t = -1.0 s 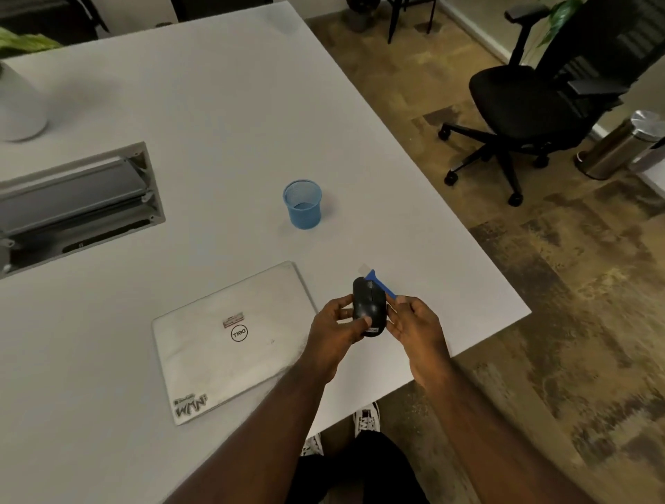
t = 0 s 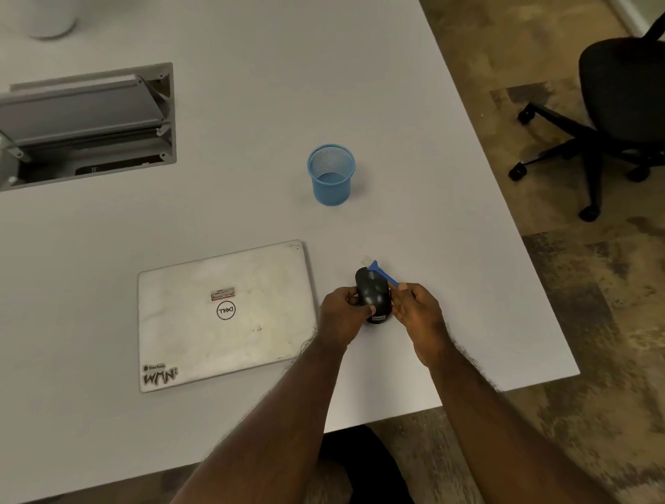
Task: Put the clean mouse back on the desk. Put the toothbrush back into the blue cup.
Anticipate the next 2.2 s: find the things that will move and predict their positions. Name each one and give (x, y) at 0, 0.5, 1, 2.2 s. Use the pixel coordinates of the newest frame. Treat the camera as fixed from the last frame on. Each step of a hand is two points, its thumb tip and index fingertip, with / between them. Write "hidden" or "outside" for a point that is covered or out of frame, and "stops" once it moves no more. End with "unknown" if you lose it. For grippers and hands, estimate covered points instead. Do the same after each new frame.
small blue toothbrush: (382, 273) (384, 276) (392, 267) (327, 174)
left hand: (373, 311)/(362, 293) (377, 312)/(367, 295) (353, 293)/(346, 277) (285, 268)/(267, 238)
right hand: (398, 286)/(387, 291) (401, 288)/(390, 293) (413, 277)/(405, 282) (342, 160)/(343, 167)

